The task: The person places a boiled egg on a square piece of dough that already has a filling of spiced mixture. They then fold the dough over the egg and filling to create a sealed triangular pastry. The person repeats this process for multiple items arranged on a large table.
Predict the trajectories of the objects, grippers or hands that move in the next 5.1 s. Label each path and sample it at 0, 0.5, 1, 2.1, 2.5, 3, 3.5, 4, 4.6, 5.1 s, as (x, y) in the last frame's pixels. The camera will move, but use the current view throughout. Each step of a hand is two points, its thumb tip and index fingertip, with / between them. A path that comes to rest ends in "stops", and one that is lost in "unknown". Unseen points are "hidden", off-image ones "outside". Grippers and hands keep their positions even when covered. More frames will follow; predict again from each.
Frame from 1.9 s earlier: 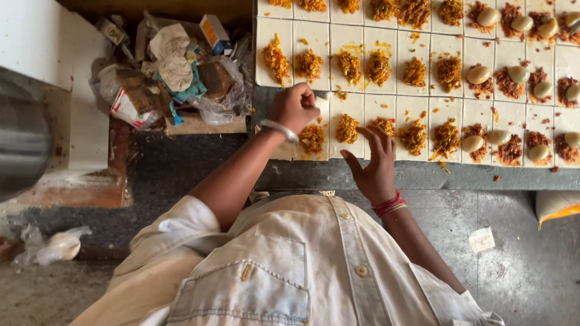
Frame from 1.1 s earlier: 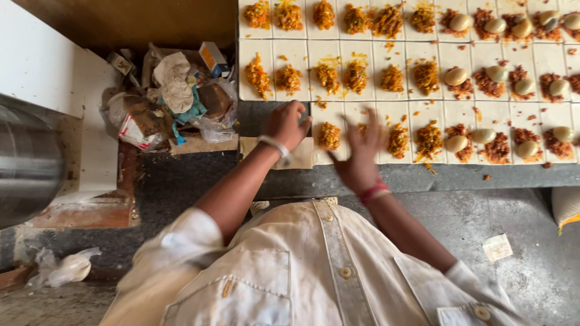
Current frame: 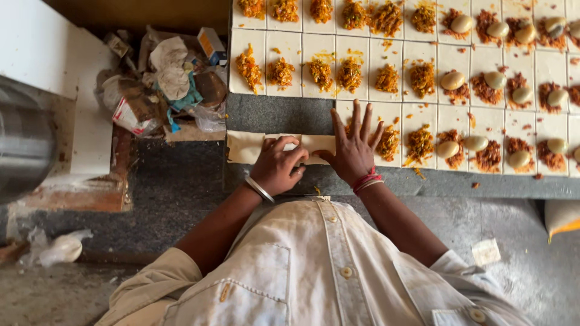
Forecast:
dough piece with orange filling: (317, 148) (311, 165) stops
dough piece with orange filling: (352, 127) (352, 127) (375, 125) (452, 198) stops
dough piece with orange filling: (385, 134) (385, 134) (385, 134) (385, 134) (431, 160) outside stops
dough piece with orange filling: (420, 136) (420, 136) (420, 136) (420, 136) (420, 136) (420, 136) (420, 136) (561, 184) outside outside
left hand: (302, 168)/(303, 158) (339, 118)/(326, 109) (348, 103)/(339, 96) (420, 162)/(402, 144) (431, 139)/(421, 137) (428, 196)/(430, 184) (470, 176)/(453, 153) (480, 156)/(476, 150) (477, 201)/(480, 159) (476, 158)/(460, 154)
right hand: (313, 153)/(332, 108) (388, 145)/(403, 131) (405, 153)/(420, 134) (479, 199)/(493, 185) (497, 186)/(509, 172) (507, 185)/(514, 171) (537, 214)/(552, 202) (560, 212)/(574, 199) (567, 200)/outside (489, 207)/(489, 192)

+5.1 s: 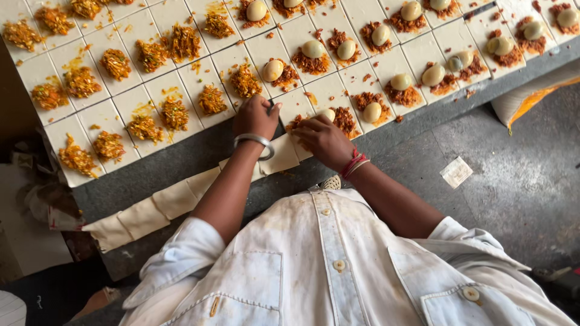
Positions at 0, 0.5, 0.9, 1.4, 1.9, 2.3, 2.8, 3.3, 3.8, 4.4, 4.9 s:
dough piece with egg and red filling: (297, 122) (292, 122) (258, 113) (256, 121) (254, 138) (189, 177) stops
dough piece with egg and red filling: (333, 109) (333, 109) (333, 109) (333, 109) (333, 109) (333, 109) (333, 109) (265, 117) (230, 147) (220, 218) (220, 218)
dough piece with egg and red filling: (367, 95) (367, 95) (367, 95) (367, 95) (367, 95) (367, 95) (367, 95) (367, 95) (367, 95) (367, 95) (282, 123)
left hand: (281, 105)/(267, 108) (280, 106)/(271, 105) (245, 90)/(223, 84) (250, 122)/(244, 114) (252, 148)/(232, 128) (260, 149)/(236, 117) (266, 113)/(243, 102) (247, 95)/(240, 96) (256, 166)/(248, 152) (271, 135)/(248, 113) (256, 94)/(247, 98)
right hand: (303, 146)/(294, 134) (330, 130)/(330, 107) (341, 126)/(339, 106) (343, 119)/(338, 100) (295, 130)/(291, 114) (276, 129)/(268, 118) (285, 134)/(276, 123) (340, 117)/(344, 98) (357, 125)/(356, 115) (295, 150)/(281, 137) (338, 132)/(334, 109)

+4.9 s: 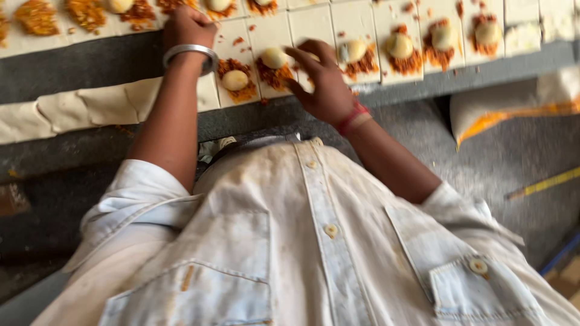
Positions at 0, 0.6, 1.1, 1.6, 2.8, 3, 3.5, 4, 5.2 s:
dough piece with egg and red filling: (236, 63) (190, 93) (190, 93) (142, 103) stops
dough piece with egg and red filling: (275, 56) (275, 56) (275, 56) (275, 56) (215, 77) (215, 77) (158, 97) stops
dough piece with egg and red filling: (313, 41) (313, 41) (313, 41) (313, 41) (313, 41) (313, 41) (313, 41) (244, 57) (170, 94)
left hand: (216, 25)/(204, 26) (193, 125)/(187, 100) (203, 104)/(182, 76) (214, 67)/(196, 57) (230, 94)/(215, 91) (237, 91)/(217, 43) (233, 47)/(223, 41) (236, 37)/(226, 35) (247, 91)/(230, 62)
right hand: (288, 82)/(285, 50) (296, 92)/(298, 71) (234, 71)/(223, 51) (235, 99)/(219, 90) (298, 102)/(296, 79) (293, 95)/(290, 71) (246, 79)/(236, 66) (256, 79)/(248, 53) (262, 90)/(246, 77)

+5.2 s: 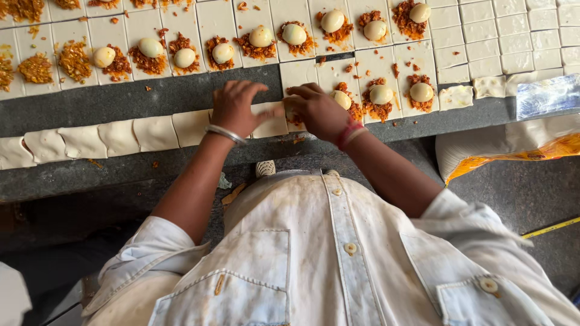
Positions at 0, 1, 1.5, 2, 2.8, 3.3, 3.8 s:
dough piece with egg and red filling: (300, 89) (303, 101) (292, 96) (268, 102) (298, 122) stops
left hand: (280, 116)/(264, 90) (294, 76)/(279, 71) (294, 69)/(285, 60) (281, 116)/(270, 103) (314, 91)/(298, 76) (331, 77)/(318, 73) (319, 71)/(311, 68)
right hand: (296, 115)/(283, 104) (332, 119)/(334, 97) (336, 135)/(340, 111) (342, 122)/(344, 103) (337, 119)/(326, 100) (341, 126)/(333, 115) (333, 123)/(320, 116)

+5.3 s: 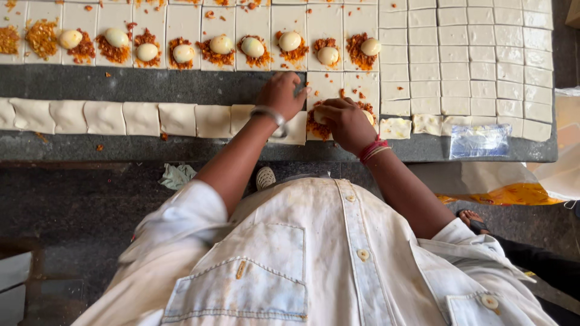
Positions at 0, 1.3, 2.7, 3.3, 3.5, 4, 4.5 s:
dough piece with egg and red filling: (324, 104) (336, 134) hidden hidden hidden hidden (358, 144)
dough piece with egg and red filling: (362, 101) (398, 125) (406, 164) hidden hidden hidden hidden
small stained dough scrap: (395, 129) (395, 129) (395, 129) (411, 149) (403, 145) (401, 155) hidden
small stained dough scrap: (427, 124) (427, 124) (427, 124) (423, 135) (422, 138) (420, 145) (424, 153)
left hand: (308, 92)/(297, 86) (328, 143)/(322, 108) (358, 151)/(353, 125) (387, 149)/(388, 129) (388, 145)/(387, 138) (396, 152)/(391, 143) (417, 144)/(414, 143)
right hand: (326, 122)/(316, 113) (371, 140)/(369, 122) (421, 167)/(426, 151) (414, 154)/(415, 136) (399, 148)/(398, 136) (428, 150)/(427, 138) (429, 155)/(433, 145)

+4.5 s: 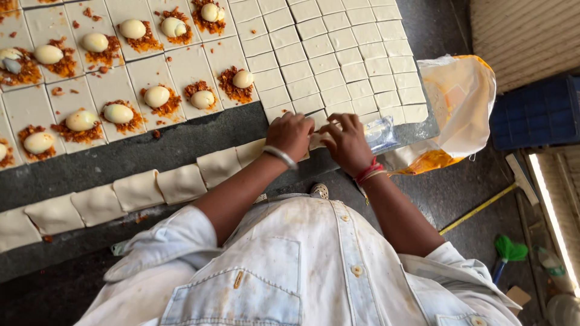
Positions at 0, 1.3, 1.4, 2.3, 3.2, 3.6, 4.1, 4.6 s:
small stained dough scrap: hidden (329, 132) (312, 135) (314, 159) hidden hidden hidden hidden
small stained dough scrap: (317, 140) (344, 126) (344, 126) (344, 126) (344, 126) hidden hidden hidden
clear bluish plastic scraper: (379, 135) (395, 107) (370, 94) outside stops
left hand: (311, 133)/(308, 133) (335, 129)/(331, 128) (316, 130)/(312, 131) (307, 125)/(304, 124) (330, 144)/(326, 145) (254, 140)/(250, 142) (232, 141)/(227, 141) (296, 145)/(292, 146)
right hand: (322, 140)/(322, 130) (403, 96)/(389, 94) (378, 74)/(364, 74) (354, 80)/(344, 66) (347, 73)/(333, 72) outside outside (362, 100)/(352, 87)

